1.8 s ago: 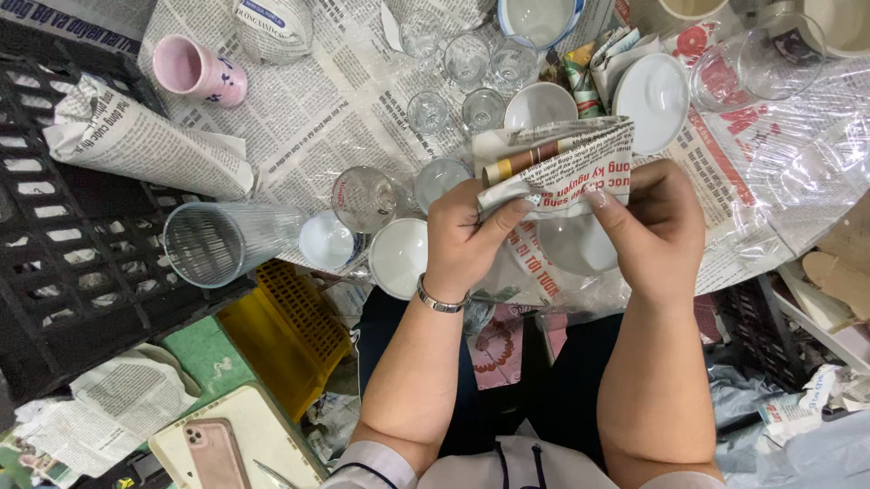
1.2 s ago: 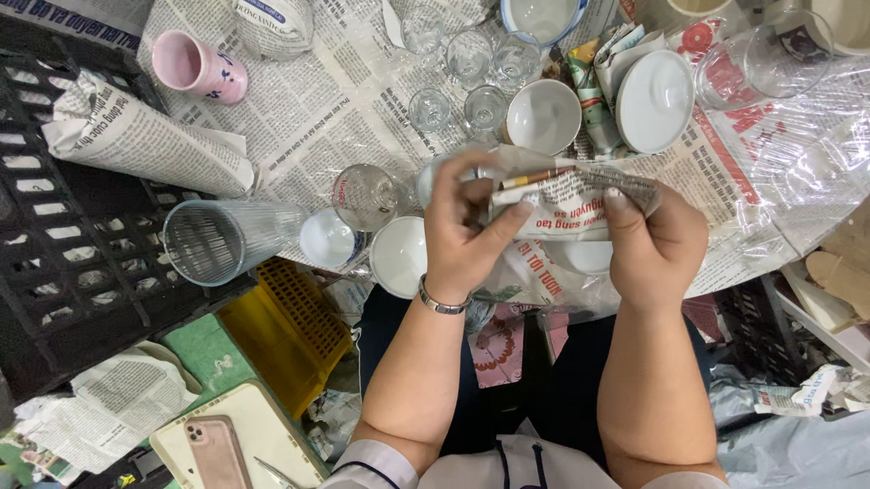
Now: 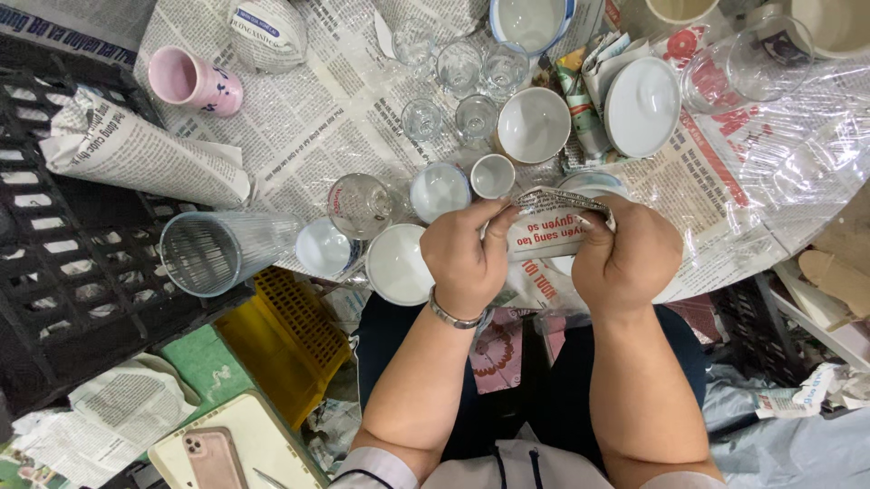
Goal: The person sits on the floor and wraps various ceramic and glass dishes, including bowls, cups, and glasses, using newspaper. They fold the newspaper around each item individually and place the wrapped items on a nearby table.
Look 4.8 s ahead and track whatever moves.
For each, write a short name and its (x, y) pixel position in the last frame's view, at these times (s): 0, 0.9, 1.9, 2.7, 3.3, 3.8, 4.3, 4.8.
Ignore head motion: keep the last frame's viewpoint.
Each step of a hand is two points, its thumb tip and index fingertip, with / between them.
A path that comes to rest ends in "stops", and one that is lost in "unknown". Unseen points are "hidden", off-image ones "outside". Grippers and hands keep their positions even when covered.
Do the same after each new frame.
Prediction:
folded newspaper with red lettering: (549, 223) (562, 205) (588, 163) hidden hidden hidden hidden hidden
bunch of folded newspaper with green print: (591, 82) (591, 82) (591, 82) (591, 82) (591, 82) (574, 73) (578, 80) (594, 47)
left hand: (513, 212)/(498, 206) (526, 220)/(502, 164) (521, 193)/(501, 152) (511, 178)/(517, 151) (516, 169)/(517, 147) (526, 165)/(530, 147) (525, 169)/(528, 149) (528, 175)/(534, 148)
right hand: (583, 209)/(599, 205) (607, 196)/(614, 214) (625, 182)/(630, 166) (643, 120)/(664, 80) (606, 127)/(605, 33) (610, 135)/(590, 40) (613, 122)/(591, 74) (641, 54)/(643, 19)

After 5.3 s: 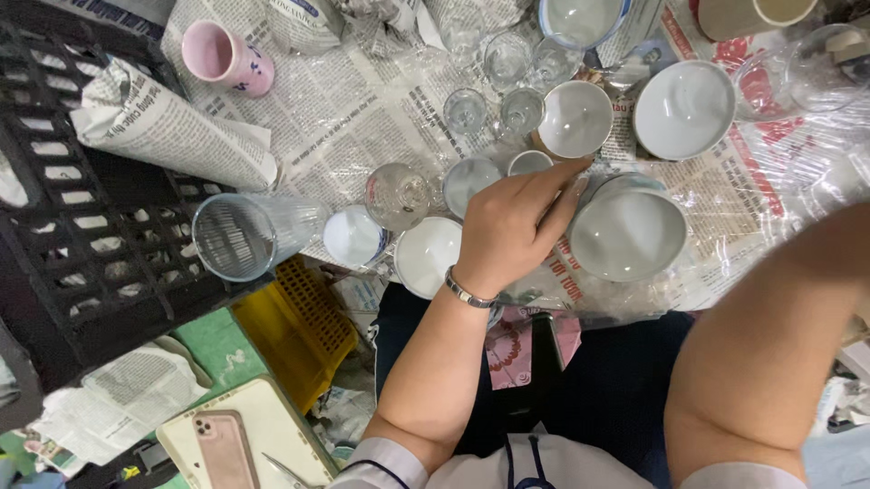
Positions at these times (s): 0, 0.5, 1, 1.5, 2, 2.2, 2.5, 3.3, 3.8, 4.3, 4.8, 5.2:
crumpled newspaper sheet with blue headlines: (385, 22) (385, 22) (385, 22) (385, 22) outside outside outside (575, 224) (606, 231) (614, 229) (603, 220) (622, 236)
left hand: (576, 189)/(586, 161) (577, 193)/(582, 164) (536, 177)/(534, 190) (444, 214)/(487, 227) (451, 198)/(495, 216) (446, 189)/(491, 208) (426, 181)/(466, 176) (535, 236)/(513, 160) (544, 250)/(538, 189) (517, 232)/(533, 183) (486, 200)/(522, 182) (495, 222)/(501, 190)
right hand: (711, 145)/(758, 87) (585, 259)/(600, 175) (584, 205)/(591, 165) (406, 28)/outside outside outside outside (588, 410)/(627, 393) (599, 342)/(601, 316) (623, 233)/(656, 202) (572, 293)/(614, 189) (617, 228)/(614, 164)

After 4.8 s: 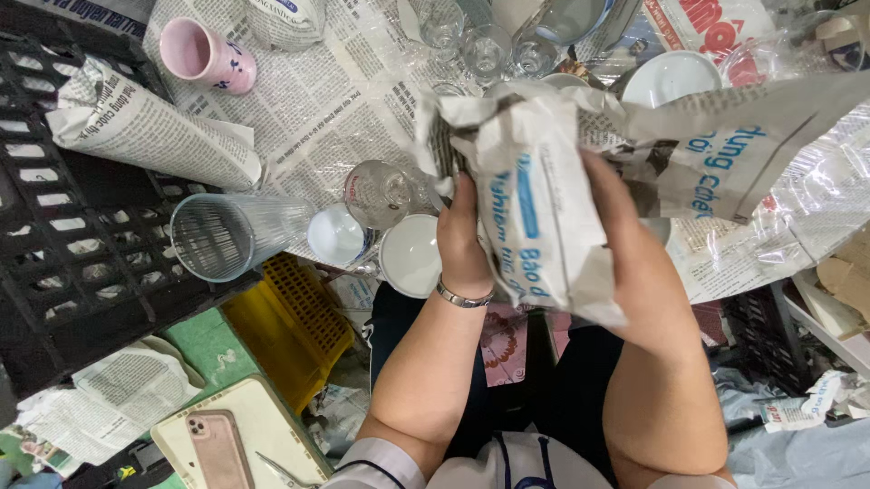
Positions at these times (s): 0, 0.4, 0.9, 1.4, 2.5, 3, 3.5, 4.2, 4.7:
brown ceramic vase: hidden hidden hidden (583, 177) (624, 191) (831, 187) (866, 179) (835, 110) (850, 99)
crumpled newspaper sheet with blue headlines: (564, 190) (582, 207) (640, 179) (625, 137) (540, 164) (439, 133) (445, 135) (457, 148) (460, 122)
left hand: (461, 179)/(498, 162) (470, 201)/(476, 170) (582, 252)/(520, 144) (519, 204)/(535, 170) (502, 202)/(510, 176) (422, 196)/(405, 163) (458, 194)/(399, 186) (442, 205)/(417, 182) (437, 190)/(445, 167)
right hand: (542, 268)/(581, 162) (584, 201)/(585, 139) (613, 221)/(645, 157) (634, 198)/(627, 166) (651, 190)/(707, 164) outside outside/(868, 168) outside/(837, 107) outside/(833, 127)

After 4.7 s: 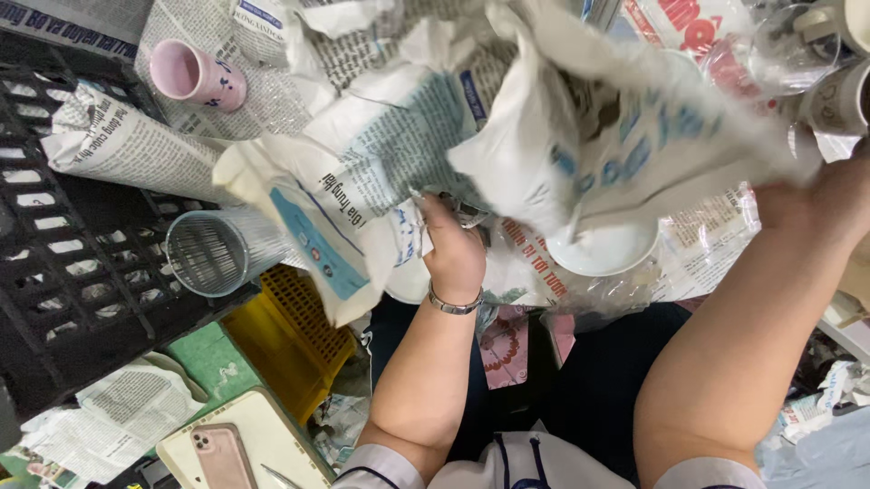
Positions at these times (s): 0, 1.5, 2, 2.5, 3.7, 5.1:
crumpled newspaper sheet with blue headlines: (455, 136) (529, 442) (542, 472) (549, 467) (543, 415) (596, 464)
left hand: (435, 203)/(442, 180) (444, 471)/(471, 446) outside/(519, 487) outside/(507, 467) outside/(559, 450) outside
right hand: outside/(825, 126) outside/(609, 474) outside/(618, 483) (650, 470)/(651, 461) (617, 485)/(614, 472) outside

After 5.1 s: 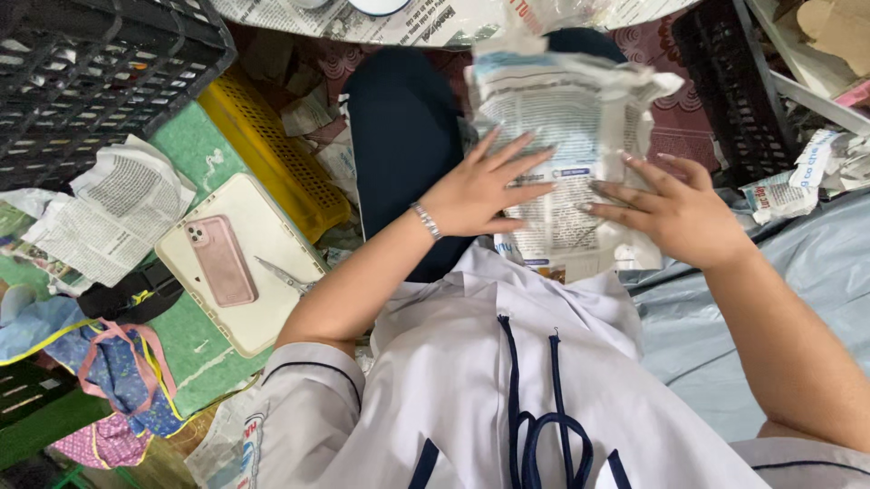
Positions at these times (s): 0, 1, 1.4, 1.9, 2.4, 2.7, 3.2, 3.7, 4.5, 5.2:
crumpled newspaper sheet with blue headlines: (568, 163) (578, 176) (570, 183) (551, 198) (543, 168) (544, 169) (562, 145) (594, 149) (599, 145) (606, 148)
torn newspaper piece with blue banner: hidden hidden hidden (419, 138) (328, 320) (461, 309) (525, 265) (533, 248) (524, 223) (522, 239)
left hand: (518, 235)/(555, 190) (516, 212)/(526, 198) (513, 220)/(513, 212) (374, 201)/(372, 185) (378, 233)/(392, 198) (498, 255)/(519, 219) (565, 200)/(577, 176) (574, 198)/(599, 162) (572, 178)/(591, 144) (569, 181)/(587, 150)
right hand: (631, 218)/(593, 203) (618, 218)/(617, 203) (614, 212)/(613, 202) (587, 255)/(576, 235) (590, 219)/(586, 208) (588, 203)/(595, 187) (624, 191)/(635, 179) (620, 206)/(632, 181) (624, 232)/(652, 187) (632, 240)/(661, 188)

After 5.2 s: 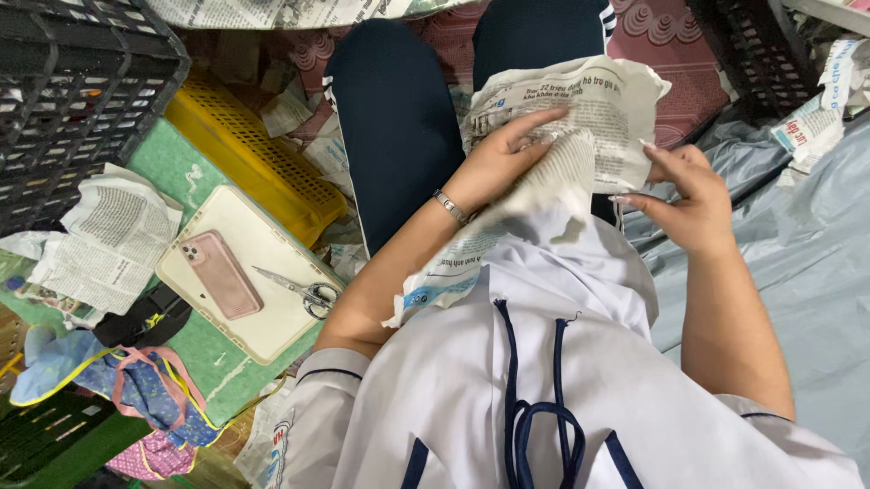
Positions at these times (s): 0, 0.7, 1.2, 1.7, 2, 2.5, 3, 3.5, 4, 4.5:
crumpled newspaper sheet with blue headlines: (585, 109) (585, 110) (573, 106) (564, 96) (495, 104) (489, 105) (480, 110) (480, 108) (461, 124) (474, 136)
torn newspaper piece with blue banner: (510, 217) (510, 213) (496, 223) (495, 221) (562, 162) (549, 159) (569, 153) (565, 160) (552, 186) (555, 166)
left hand: (550, 150)/(565, 114) (550, 150)/(566, 114) (550, 154)/(564, 115) (549, 150)/(563, 121) (532, 143)/(551, 115) (519, 143)/(533, 119) (522, 139)/(529, 113) (540, 166)/(535, 117) (483, 208)/(523, 193) (492, 233)/(523, 208)
right hand: (624, 203)/(648, 143) (653, 193)/(684, 137) (607, 208)/(685, 140) (567, 172)/(571, 130) (670, 111)/(650, 79) (591, 144)/(600, 107) (610, 163)/(727, 54) (597, 160)/(603, 131) (593, 174)/(579, 147) (615, 214)/(612, 194)

